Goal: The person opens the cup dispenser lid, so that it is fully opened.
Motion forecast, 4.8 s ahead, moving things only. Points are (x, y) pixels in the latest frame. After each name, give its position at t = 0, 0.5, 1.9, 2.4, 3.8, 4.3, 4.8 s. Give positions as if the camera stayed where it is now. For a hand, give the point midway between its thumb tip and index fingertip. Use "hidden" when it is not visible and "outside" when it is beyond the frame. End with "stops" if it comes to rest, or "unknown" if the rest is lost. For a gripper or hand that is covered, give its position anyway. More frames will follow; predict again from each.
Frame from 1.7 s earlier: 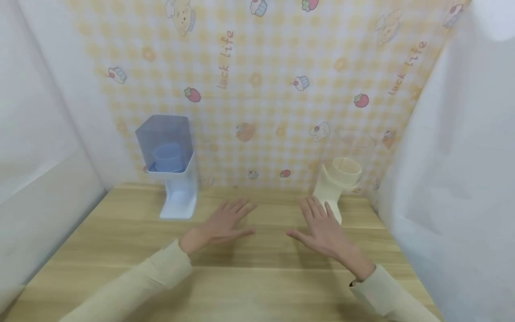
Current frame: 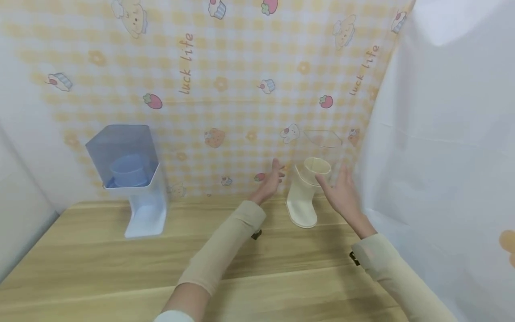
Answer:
cream cup dispenser body: (306, 190) (304, 188) (297, 202) (290, 204) (248, 221) (239, 226) (235, 229)
clear dispenser lid: (319, 155) (318, 153) (313, 163) (304, 164) (255, 179) (244, 182) (239, 187)
left hand: (279, 163) (287, 159) (284, 182) (276, 187) (225, 212) (219, 215) (224, 219)
right hand: (331, 168) (331, 156) (313, 167) (304, 169) (257, 183) (247, 190) (240, 193)

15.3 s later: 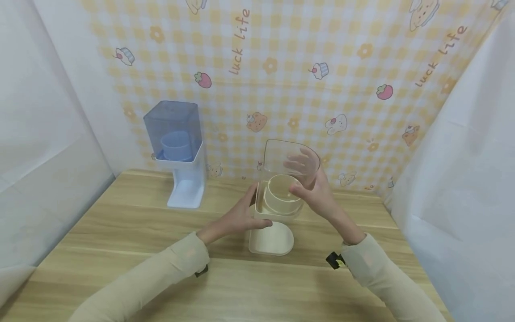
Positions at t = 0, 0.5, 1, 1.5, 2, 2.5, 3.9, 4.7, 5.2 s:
clear dispenser lid: (290, 170) (288, 169) (291, 169) (286, 172) (318, 152) (354, 157) (366, 189) (363, 190) (361, 191)
right hand: (292, 166) (289, 164) (292, 164) (291, 165) (324, 151) (360, 145) (375, 183) (367, 184) (367, 187)

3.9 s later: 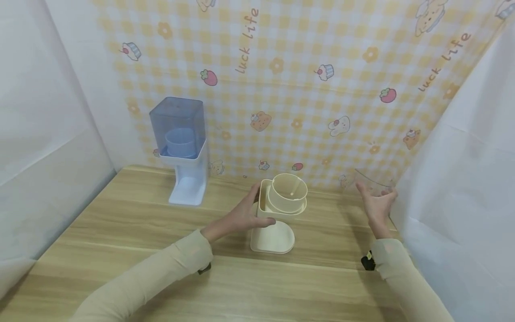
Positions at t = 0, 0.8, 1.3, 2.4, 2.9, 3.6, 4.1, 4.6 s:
left hand: (270, 201) (270, 201) (269, 201) (269, 201) (265, 200) (267, 231) (257, 204) (259, 181)
right hand: (376, 184) (368, 185) (368, 188) (379, 187) (325, 169) (281, 169) (291, 182) (295, 179)

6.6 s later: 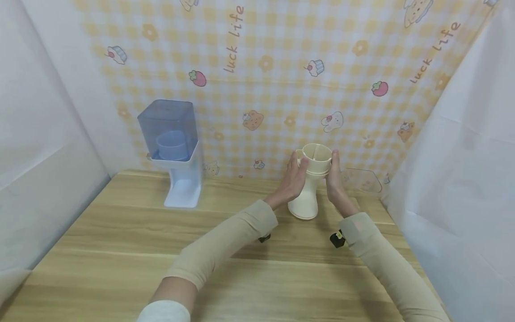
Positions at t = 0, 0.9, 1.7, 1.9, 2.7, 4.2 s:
left hand: (297, 153) (299, 156) (249, 149) (234, 159) (138, 183) (144, 135)
right hand: (327, 150) (333, 153) (311, 143) (286, 153) (229, 159) (189, 137)

